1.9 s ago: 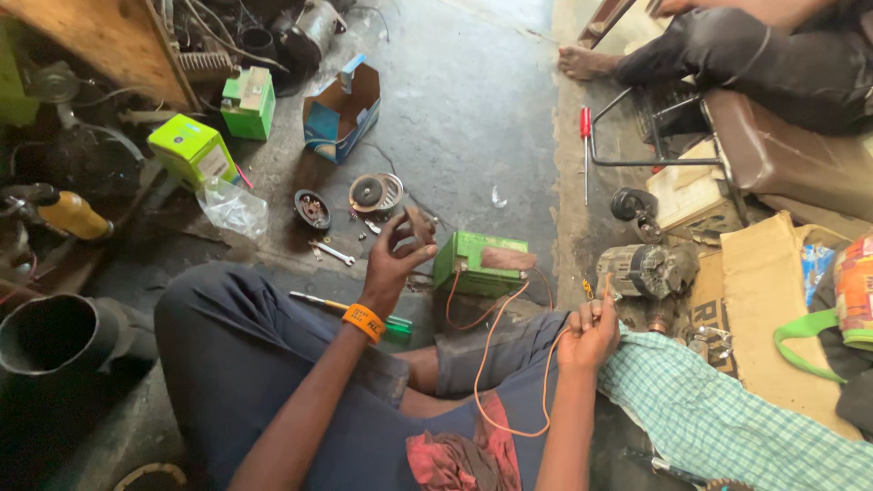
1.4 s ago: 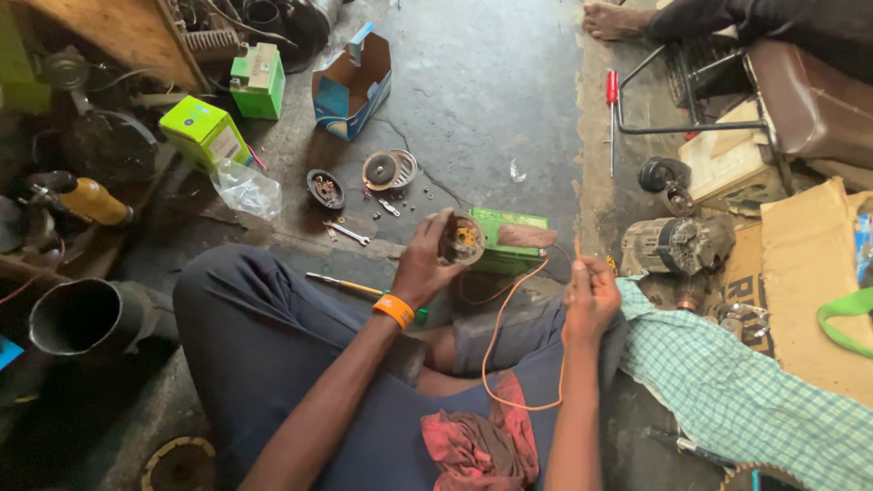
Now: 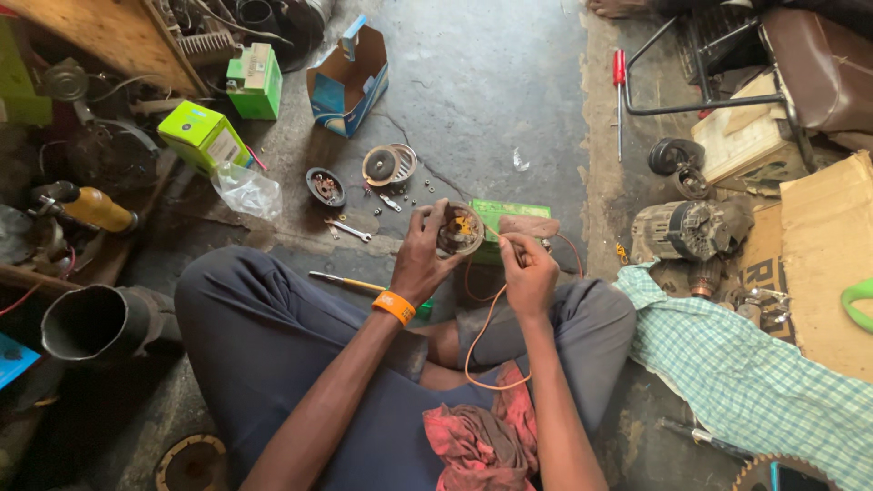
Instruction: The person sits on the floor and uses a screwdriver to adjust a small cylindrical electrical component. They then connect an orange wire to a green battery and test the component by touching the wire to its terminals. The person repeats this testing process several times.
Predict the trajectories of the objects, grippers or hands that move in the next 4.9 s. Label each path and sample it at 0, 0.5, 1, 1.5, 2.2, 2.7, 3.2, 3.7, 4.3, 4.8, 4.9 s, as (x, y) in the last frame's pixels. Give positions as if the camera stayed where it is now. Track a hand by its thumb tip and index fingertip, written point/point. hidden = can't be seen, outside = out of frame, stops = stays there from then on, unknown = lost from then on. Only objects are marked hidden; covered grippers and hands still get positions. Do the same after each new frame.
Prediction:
round metal horn housing with yellow core: (460, 229) (465, 224) (459, 231) (448, 227) (428, 281) (449, 328) (414, 345) (404, 367) (401, 379) (433, 306) (443, 263)
long orange wire: (468, 366) (472, 365) (472, 362) (471, 360) (516, 322) (539, 356) (527, 346) (526, 358) (487, 429) (552, 379) (488, 402)
left hand: (467, 253)/(443, 196) (470, 250)/(450, 193) (470, 254)/(445, 197) (463, 249)/(432, 200) (440, 283)/(426, 258) (437, 306)/(454, 306) (417, 369)/(408, 333) (358, 352)/(412, 358) (363, 351)/(418, 362) (436, 338)/(417, 279) (458, 300)/(427, 236)
right hand: (505, 242)/(504, 239) (514, 237)/(515, 233) (555, 244)/(552, 234) (504, 263)/(503, 261) (515, 355)/(498, 342) (568, 384)/(551, 370) (553, 383)/(539, 370) (538, 388)/(521, 375) (625, 396)/(610, 383) (687, 354)/(675, 330) (596, 349)/(584, 326)

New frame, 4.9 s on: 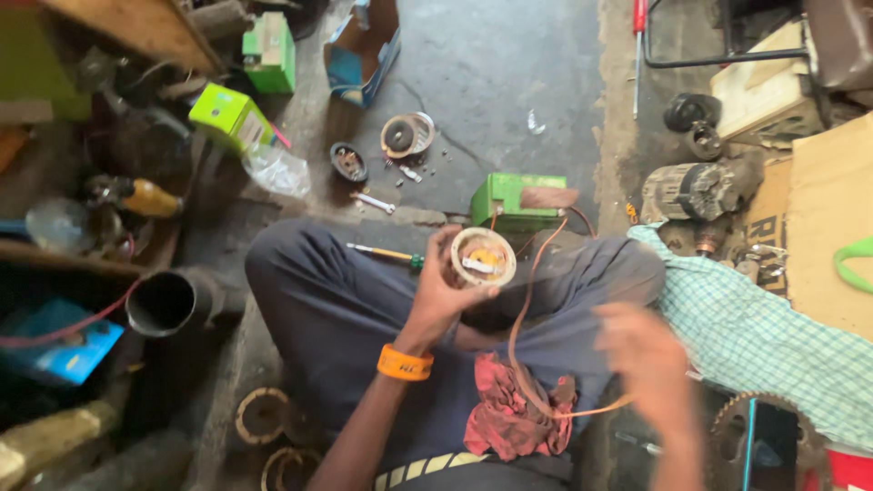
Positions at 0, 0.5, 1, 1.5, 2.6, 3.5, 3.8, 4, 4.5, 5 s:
round metal horn housing with yellow core: (482, 258) (501, 201) (491, 189) (497, 191) stops
long orange wire: (520, 375) (505, 367) (496, 356) (501, 332) (498, 320) (505, 322) (506, 325) (503, 318) stops
left hand: (496, 292)/(466, 232) (508, 232)/(493, 177) (499, 219)/(484, 163) (496, 225)/(490, 158) stops
right hand: (617, 333)/(607, 312) (533, 344)/(533, 336) (524, 327)/(523, 316) (536, 259)/(536, 249) (527, 224)/(527, 214) (543, 215)/(545, 207) (541, 215)/(542, 208) (531, 214)/(532, 205) (527, 214)/(527, 204) (523, 213)/(526, 205)

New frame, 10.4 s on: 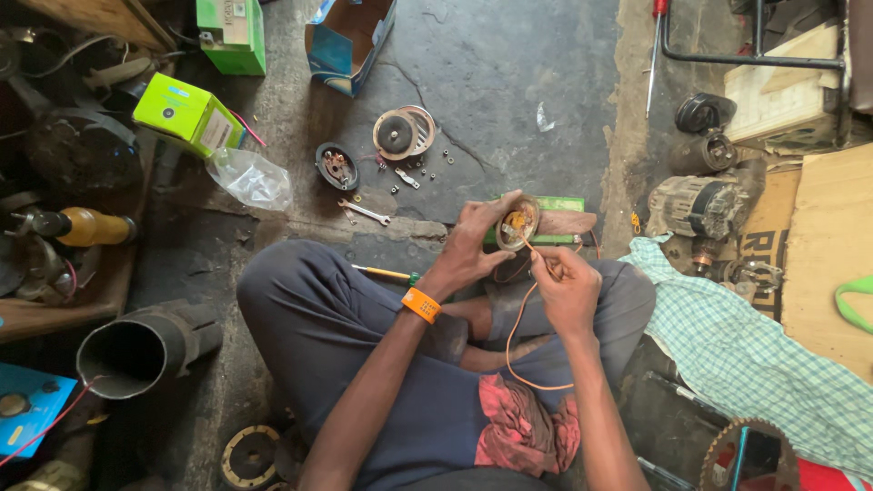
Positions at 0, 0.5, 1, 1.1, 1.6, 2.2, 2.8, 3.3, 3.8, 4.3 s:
long orange wire: (507, 359) (507, 360) (506, 359) (507, 359) (510, 359) (519, 361) (517, 357) (516, 357) (511, 347) (517, 341)
left hand: (509, 258)/(515, 191) (511, 258)/(516, 190) (510, 259)/(516, 189) (510, 258)/(516, 189) (510, 258)/(516, 189) (512, 259)/(525, 188) (505, 258)/(529, 189) (505, 259)/(528, 190) (510, 258)/(534, 194) (518, 263)/(532, 199)
right hand: (534, 254)/(536, 251) (531, 255)/(533, 252) (539, 257)/(541, 255) (542, 257)/(543, 254) (546, 255)/(546, 252) (545, 255)/(545, 249) (544, 249)/(547, 245) (544, 250)/(546, 241) (554, 232)/(549, 227) (538, 246)/(537, 240)

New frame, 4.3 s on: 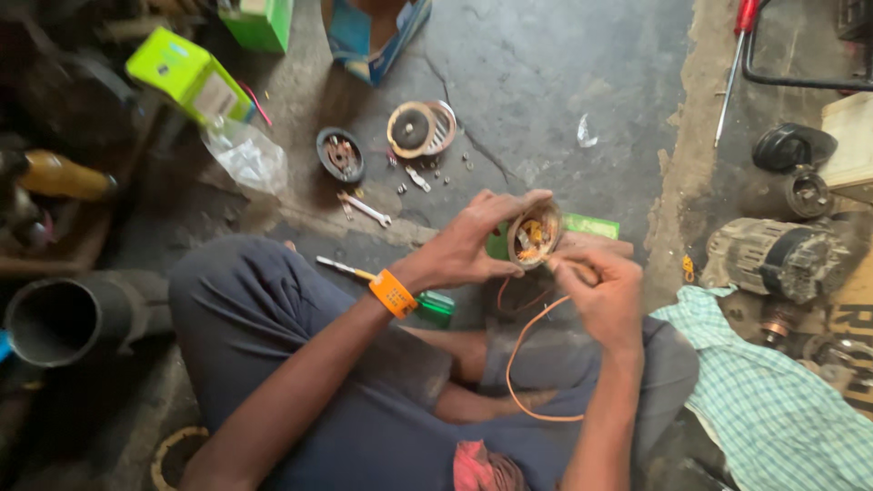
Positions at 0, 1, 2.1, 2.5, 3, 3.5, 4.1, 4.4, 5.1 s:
round metal horn housing with yellow core: (533, 235) (518, 221) (444, 190) (466, 198) (474, 199) (470, 202) (467, 204) (474, 216) (439, 182)
long orange wire: (509, 379) (495, 382) (508, 380) (509, 379) (511, 372) (510, 373) (504, 359) stops
left hand: (521, 276)/(547, 192) (516, 259)/(507, 173) (462, 213)/(444, 153) (449, 168)/(473, 195) (448, 172)/(481, 184) (439, 182)/(460, 182) (445, 178)/(470, 182) (448, 186)/(471, 187) (414, 154)/(434, 150)
right hand: (556, 261)/(556, 253) (606, 257)/(601, 250) (678, 249)/(667, 242) (682, 250)/(676, 242) (659, 246)/(678, 236) (639, 245)/(686, 233) (675, 254)/(706, 254) (546, 249)/(549, 239) (454, 283)/(453, 270)

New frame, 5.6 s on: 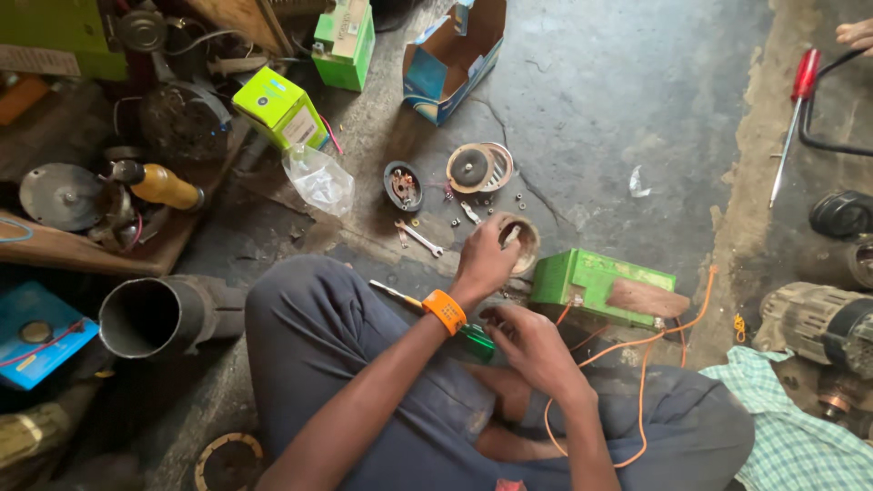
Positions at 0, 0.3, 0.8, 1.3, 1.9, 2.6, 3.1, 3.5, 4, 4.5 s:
round metal horn housing with yellow core: (514, 243) (521, 248) (511, 232) (397, 132) (417, 147) (361, 120) (385, 144) (437, 228) (438, 291) (420, 296)
small silver wrench: (419, 239) (419, 239) (419, 239) (419, 239) (434, 256) (451, 275) (456, 297) (459, 313) (450, 330) (460, 336)
left hand: (518, 239)/(515, 215) (516, 228)/(511, 224) (494, 215)/(502, 214) (385, 130)/(378, 122) (391, 135)/(409, 125) (316, 107)/(339, 90) (337, 126)/(357, 113) (453, 217)/(443, 214) (443, 284)/(448, 272) (446, 222)/(426, 200)
right hand: (489, 328)/(488, 315) (491, 329)/(489, 316) (491, 327)/(488, 315) (481, 326)/(476, 314) (426, 273)/(432, 249) (465, 294)/(473, 293) (464, 314)/(468, 306) (461, 325)/(463, 318) (451, 337)/(438, 320) (477, 338)/(465, 329)

